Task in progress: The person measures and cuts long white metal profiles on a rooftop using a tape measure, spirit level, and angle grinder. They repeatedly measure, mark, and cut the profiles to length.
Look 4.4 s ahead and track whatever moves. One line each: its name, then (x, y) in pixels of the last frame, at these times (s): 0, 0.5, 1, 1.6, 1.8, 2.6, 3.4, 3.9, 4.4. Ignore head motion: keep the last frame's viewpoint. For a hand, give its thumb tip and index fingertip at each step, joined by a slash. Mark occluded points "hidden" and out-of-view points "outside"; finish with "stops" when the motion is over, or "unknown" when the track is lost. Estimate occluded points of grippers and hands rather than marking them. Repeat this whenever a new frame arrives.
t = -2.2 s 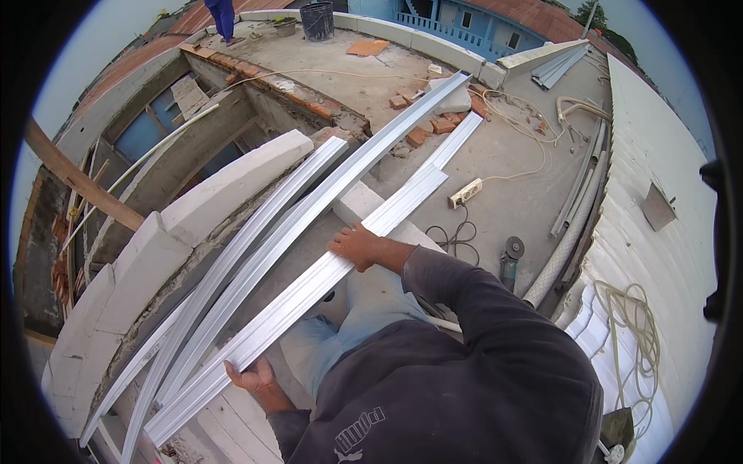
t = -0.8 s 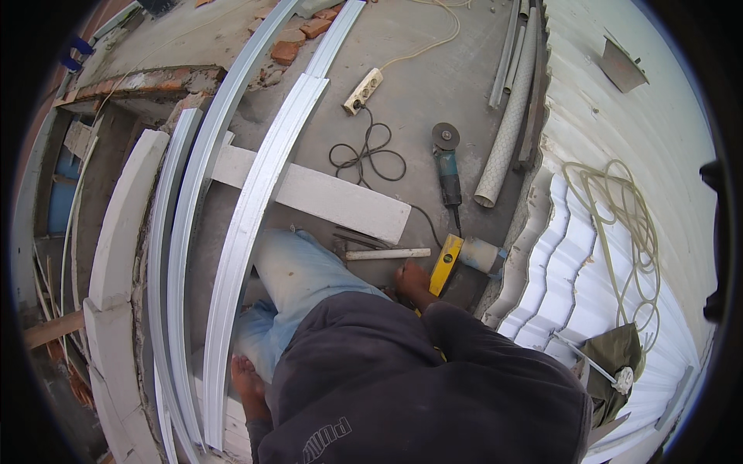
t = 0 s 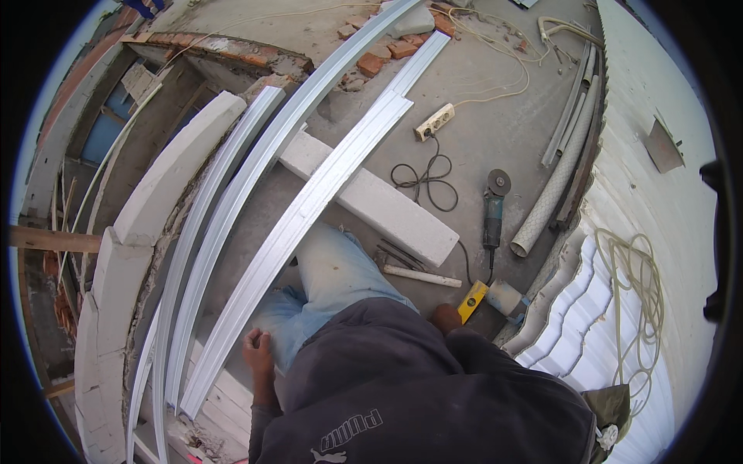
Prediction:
yellow and black tape measure: hidden (417, 275) (305, 321) (375, 220) (357, 215) (327, 171) (353, 148) stops
black marker pen: hidden hidden hidden hidden hidden hidden (385, 208) (342, 295) (310, 197)
left hand: (265, 334)/(257, 330) (297, 318)/(296, 310) (292, 332)/(291, 330) (194, 418)/(195, 415) (198, 397)/(199, 393) (210, 335)/(202, 341) (260, 267)/(255, 266) (274, 243)/(268, 243) (274, 242)/(268, 244)
right hand: (430, 317)/(438, 315) (421, 257)/(404, 268) (306, 335)/(314, 312) (401, 184)/(410, 171) (375, 187)/(382, 172) (344, 167)/(350, 150) (357, 185)/(357, 178) (337, 298)/(322, 286) (290, 211)/(299, 217)

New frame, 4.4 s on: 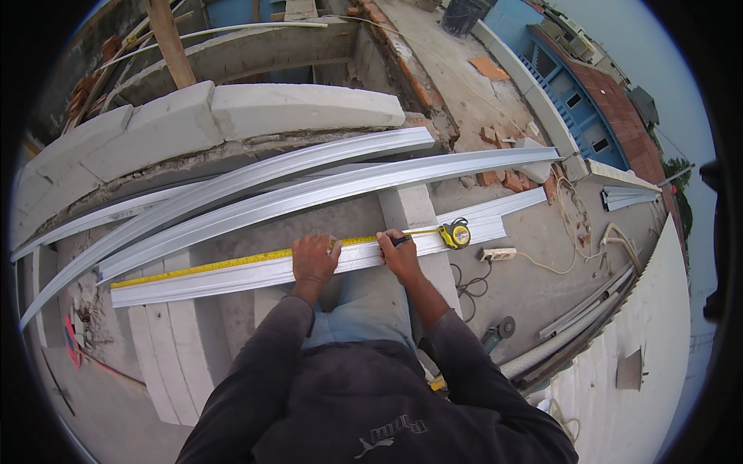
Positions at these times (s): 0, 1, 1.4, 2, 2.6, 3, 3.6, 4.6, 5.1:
short white metal profile: (311, 266) (311, 266) (311, 266) (311, 266) (311, 266) (311, 266) (311, 266) (318, 258) (326, 262)
yellow and black tape measure: (455, 234) (455, 233) (456, 233) (448, 234) (415, 312) (414, 350) (396, 384) hidden hidden
yellow spirit level: (437, 385) (437, 385) (437, 385) (437, 385) (437, 385) (437, 385) (437, 385) (416, 335) (382, 287)
black marker pen: (401, 240) (392, 244) (390, 244) hidden hidden (418, 348) hidden hidden (395, 286)
left hand: (339, 244)/(330, 240) (338, 245)/(330, 242) (338, 246)/(330, 243) (328, 248)/(320, 246) (281, 301)/(266, 290) (374, 345)/(378, 322) (282, 316)/(274, 302) (309, 289)/(306, 241) (313, 287)/(310, 251)
right hand: (378, 236)/(378, 245) (376, 242)/(378, 245) (376, 244)/(378, 248) (438, 235)/(448, 221) (400, 312)/(414, 301) (408, 348)/(414, 350) (404, 387)/(405, 398) (423, 351)/(432, 344) (385, 285)/(386, 280)

